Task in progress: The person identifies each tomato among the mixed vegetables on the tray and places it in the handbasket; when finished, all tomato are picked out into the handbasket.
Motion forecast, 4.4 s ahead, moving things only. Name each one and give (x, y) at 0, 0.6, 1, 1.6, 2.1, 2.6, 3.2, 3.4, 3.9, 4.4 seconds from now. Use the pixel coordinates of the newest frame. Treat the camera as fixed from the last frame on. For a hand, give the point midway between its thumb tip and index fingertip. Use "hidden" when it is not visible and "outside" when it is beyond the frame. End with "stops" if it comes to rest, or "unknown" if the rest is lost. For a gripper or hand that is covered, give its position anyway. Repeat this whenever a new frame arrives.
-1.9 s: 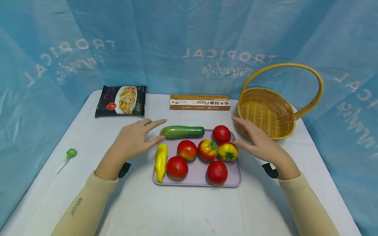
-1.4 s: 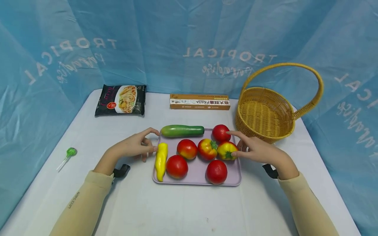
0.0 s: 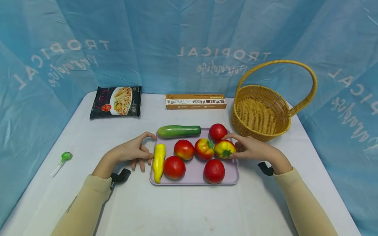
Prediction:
yellow-red bell pepper: (224, 149) (238, 133) (254, 110) (248, 108) (242, 108) (242, 110) (245, 111) stops
right hand: (222, 148) (237, 133) (253, 110) (246, 107) (240, 108) (239, 109) (249, 103) (245, 105) (222, 123) (213, 132)

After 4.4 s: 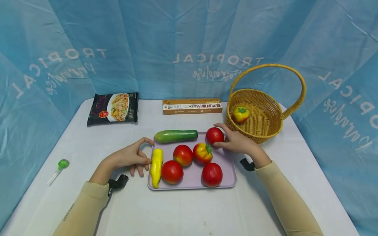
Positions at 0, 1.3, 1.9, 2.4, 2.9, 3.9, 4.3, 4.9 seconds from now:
red tomato: (215, 136) (252, 105) (258, 113) (256, 118) (255, 120) (261, 122) stops
right hand: (210, 135) (248, 104) (252, 111) (250, 114) (249, 115) (215, 122) (202, 142) (198, 151)

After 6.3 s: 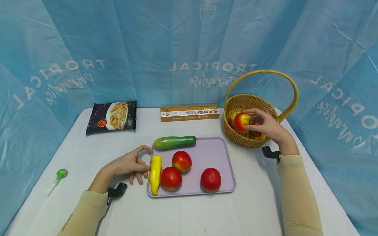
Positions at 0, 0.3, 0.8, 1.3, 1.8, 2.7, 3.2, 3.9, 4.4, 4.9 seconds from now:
red tomato with yellow patch: (182, 161) (182, 161) (182, 161) (182, 161) (182, 161) (182, 161) (182, 162) (196, 141) (238, 110) (236, 113)
right hand: (239, 120) (239, 122) (239, 126) (240, 124) (221, 127) (182, 153) (178, 159) (194, 138) (237, 107) (233, 112)

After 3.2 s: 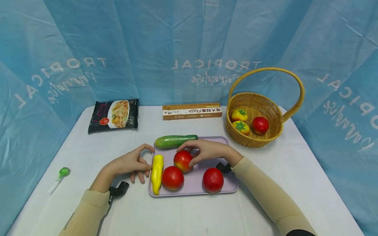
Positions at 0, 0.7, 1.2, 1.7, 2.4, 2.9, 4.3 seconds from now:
red tomato with yellow patch: (184, 161) (198, 141) (241, 109) (239, 112) (236, 115) stops
right hand: (180, 158) (196, 138) (240, 106) (236, 111) (234, 111) (237, 110) (211, 165)

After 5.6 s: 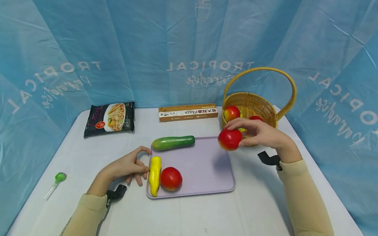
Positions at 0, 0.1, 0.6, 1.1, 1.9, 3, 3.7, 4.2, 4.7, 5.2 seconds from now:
red tomato: (230, 139) (237, 130) (252, 110) (251, 115) stops
large orange-red tomato: (171, 179) (171, 179) (171, 179) (171, 179) (171, 179) (171, 179) (170, 179) (170, 180) (189, 150) (232, 122)
right hand: (229, 138) (236, 128) (249, 108) (246, 111) (249, 108) (169, 163) (166, 178) (167, 178) (186, 148) (231, 120)

